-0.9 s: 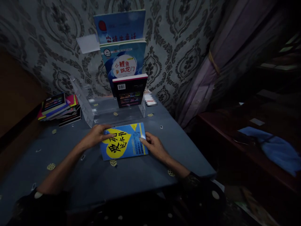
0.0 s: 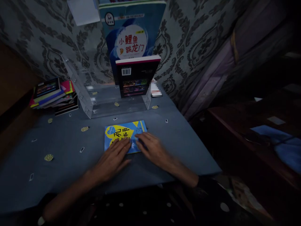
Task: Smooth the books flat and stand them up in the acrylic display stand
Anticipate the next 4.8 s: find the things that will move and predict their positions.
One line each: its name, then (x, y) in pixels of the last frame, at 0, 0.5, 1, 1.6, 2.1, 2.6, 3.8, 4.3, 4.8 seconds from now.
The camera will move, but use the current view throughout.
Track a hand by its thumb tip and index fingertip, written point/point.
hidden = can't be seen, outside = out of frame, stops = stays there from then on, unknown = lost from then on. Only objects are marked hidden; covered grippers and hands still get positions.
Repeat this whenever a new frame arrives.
blue book with yellow heart: (126, 137) (126, 138) (128, 138) (127, 142) stops
left hand: (128, 158)/(133, 145) (124, 142)/(124, 130) (123, 152)/(122, 134) (110, 139)/(116, 132) (115, 135)/(117, 127) (116, 133)/(117, 126) (129, 127)/(133, 121) stops
right hand: (136, 142)/(132, 137) (128, 134)/(123, 127) (132, 130)/(128, 122) (143, 150)/(139, 144) (110, 132)/(108, 125) (129, 120)/(124, 116) (135, 111)/(131, 112) (141, 108)/(136, 113) (141, 108)/(135, 112)

